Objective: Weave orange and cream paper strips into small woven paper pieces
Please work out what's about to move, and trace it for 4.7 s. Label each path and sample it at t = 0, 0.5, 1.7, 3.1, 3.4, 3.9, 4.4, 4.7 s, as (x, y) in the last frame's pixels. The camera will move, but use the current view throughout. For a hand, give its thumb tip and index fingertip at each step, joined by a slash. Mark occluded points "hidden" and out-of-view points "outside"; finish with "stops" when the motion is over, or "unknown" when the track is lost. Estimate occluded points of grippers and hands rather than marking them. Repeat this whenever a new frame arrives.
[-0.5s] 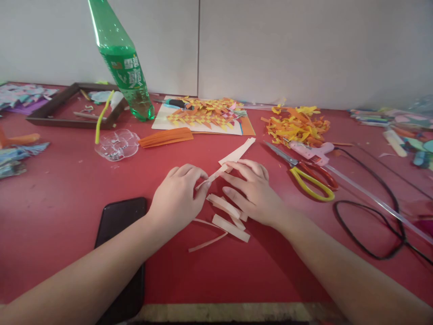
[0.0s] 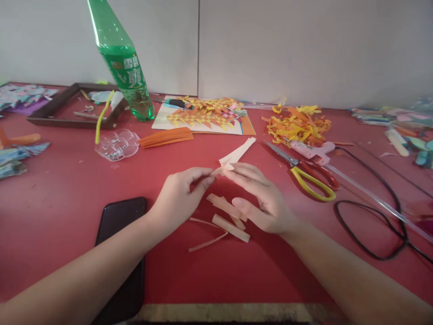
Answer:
cream paper strip: (218, 172) (241, 178) (226, 185) (225, 175) (225, 176) (223, 182) (230, 208) (230, 208)
left hand: (213, 176)/(218, 176) (222, 193)/(224, 204) (225, 182)/(217, 176) (215, 174)/(207, 168) (215, 174)/(206, 168) (213, 176)/(210, 174) (222, 192)/(209, 208) (220, 190)/(216, 168)
right hand: (234, 198)/(223, 173) (252, 175)/(236, 176) (237, 184)/(241, 182) (241, 178)/(246, 175) (242, 179)/(248, 176) (240, 175)/(237, 174) (235, 175)/(231, 165) (247, 186)/(242, 162)

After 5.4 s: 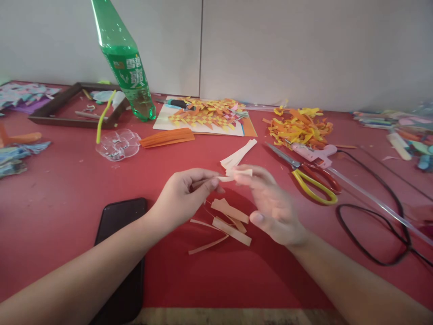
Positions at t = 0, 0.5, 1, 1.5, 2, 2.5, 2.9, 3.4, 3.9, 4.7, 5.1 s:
cream paper strip: (231, 176) (233, 181) (223, 186) (226, 193) (233, 191) (235, 184) (233, 180) (230, 181) (232, 210) (227, 204) (227, 204)
left hand: (221, 180)/(224, 181) (222, 182)/(220, 174) (224, 185)/(216, 184) (226, 200)/(234, 186) (230, 194)/(231, 190) (222, 185)/(221, 178) (220, 181)/(217, 176) (216, 179)/(213, 177) (242, 232)/(231, 202) (241, 241)/(242, 212) (224, 187)/(220, 170)
right hand: (249, 212)/(237, 177) (245, 204)/(234, 194) (246, 198)/(248, 180) (234, 199)/(230, 191) (238, 192)/(240, 182) (249, 184)/(248, 181) (249, 180)/(253, 178) (244, 178)/(249, 177) (238, 172)/(235, 158) (237, 172)/(229, 166) (253, 169)/(249, 153)

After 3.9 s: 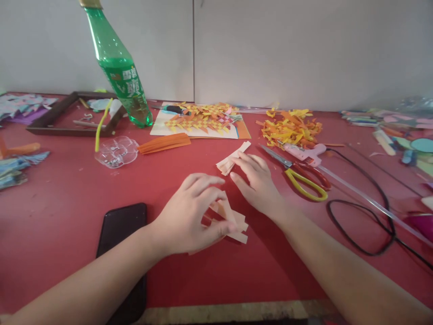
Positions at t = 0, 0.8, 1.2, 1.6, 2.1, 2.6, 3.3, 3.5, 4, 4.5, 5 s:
cream paper strip: hidden (232, 161) (237, 158) (219, 180) (225, 192) (221, 189) (220, 184) (222, 185) (222, 183) (225, 211) (227, 209)
cream paper strip: hidden hidden hidden hidden hidden hidden hidden hidden hidden (229, 167) (221, 178)
left hand: (239, 232)/(228, 204) (238, 240)/(239, 213) (221, 190)/(217, 174) (221, 184)/(208, 166) (219, 186)/(220, 177) (223, 193)/(210, 176) (220, 190)/(210, 171) (216, 183)/(209, 173) (213, 181)/(206, 175) (220, 201)/(224, 204) (223, 193)/(210, 165)
right hand: (234, 174)/(231, 161) (233, 174)/(226, 168) (247, 171)/(243, 157) (237, 197)/(230, 178) (232, 191)/(227, 191) (233, 184)/(231, 188) (234, 184)/(233, 185) (235, 185)/(233, 184) (235, 184)/(237, 189) (232, 177)/(225, 167) (254, 201)/(232, 175)

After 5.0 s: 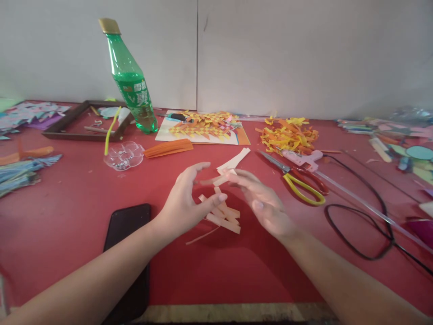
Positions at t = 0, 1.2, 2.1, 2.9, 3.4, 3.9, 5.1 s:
cream paper strip: (221, 180) (225, 186) (229, 192) (221, 186) (222, 183) (221, 182) (228, 213)
left hand: (223, 194)/(211, 168) (217, 188)/(209, 184) (225, 194)/(221, 188) (218, 185)/(212, 176) (214, 181)/(208, 178) (213, 178)/(206, 176) (219, 198)/(217, 199)
right hand: (251, 201)/(231, 176) (231, 190)/(230, 182) (228, 195)/(237, 196) (233, 189)/(233, 188) (232, 190)/(233, 185) (235, 185)/(236, 188) (230, 178)/(224, 172)

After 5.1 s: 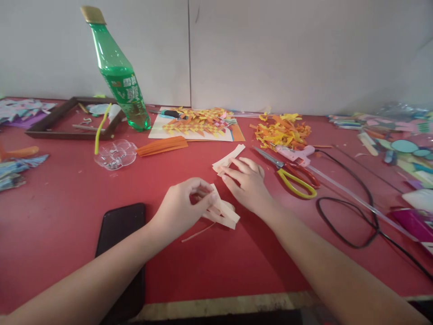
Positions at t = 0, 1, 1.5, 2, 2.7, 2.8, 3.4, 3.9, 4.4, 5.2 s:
cream paper strip: (223, 167) (220, 178) (203, 184) (219, 189) (216, 184) (217, 183) (218, 179) (219, 178) (219, 178) (213, 196)
left hand: (215, 195)/(213, 196) (210, 180)/(211, 181) (202, 164)/(216, 175) (220, 191)/(218, 185) (214, 183)/(210, 175) (213, 181)/(208, 175) (209, 178)/(204, 168) (210, 177)/(205, 169) (208, 178)/(205, 170) (218, 198)/(221, 188)
right hand: (226, 175)/(220, 169) (240, 194)/(228, 179) (227, 201)/(211, 192) (226, 191)/(226, 178) (227, 182)/(233, 179) (228, 182)/(234, 179) (232, 180)/(233, 176) (232, 179)/(236, 175) (233, 175)/(238, 174) (224, 177)/(220, 168)

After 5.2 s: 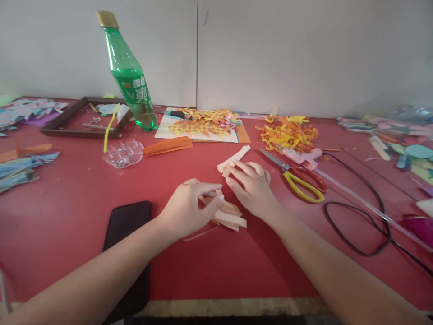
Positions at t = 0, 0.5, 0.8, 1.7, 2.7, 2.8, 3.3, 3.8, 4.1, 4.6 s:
cream paper strip: (228, 169) (218, 184) (227, 181) (224, 187) (228, 185) (229, 185) (224, 181) (221, 182) (230, 209) (224, 207)
left hand: (223, 198)/(226, 189) (227, 195)/(219, 164) (221, 185)/(216, 183) (222, 188)/(217, 165) (220, 186)/(215, 174) (220, 185)/(216, 173) (215, 179)/(208, 172) (213, 181)/(211, 175) (220, 203)/(221, 205) (213, 183)/(213, 182)
right hand: (228, 178)/(225, 169) (235, 206)/(222, 188) (240, 201)/(232, 177) (233, 187)/(231, 186) (233, 188)/(235, 187) (236, 185)/(235, 186) (238, 183)/(240, 187) (237, 179)/(234, 179) (230, 177)/(226, 162) (234, 177)/(230, 156)

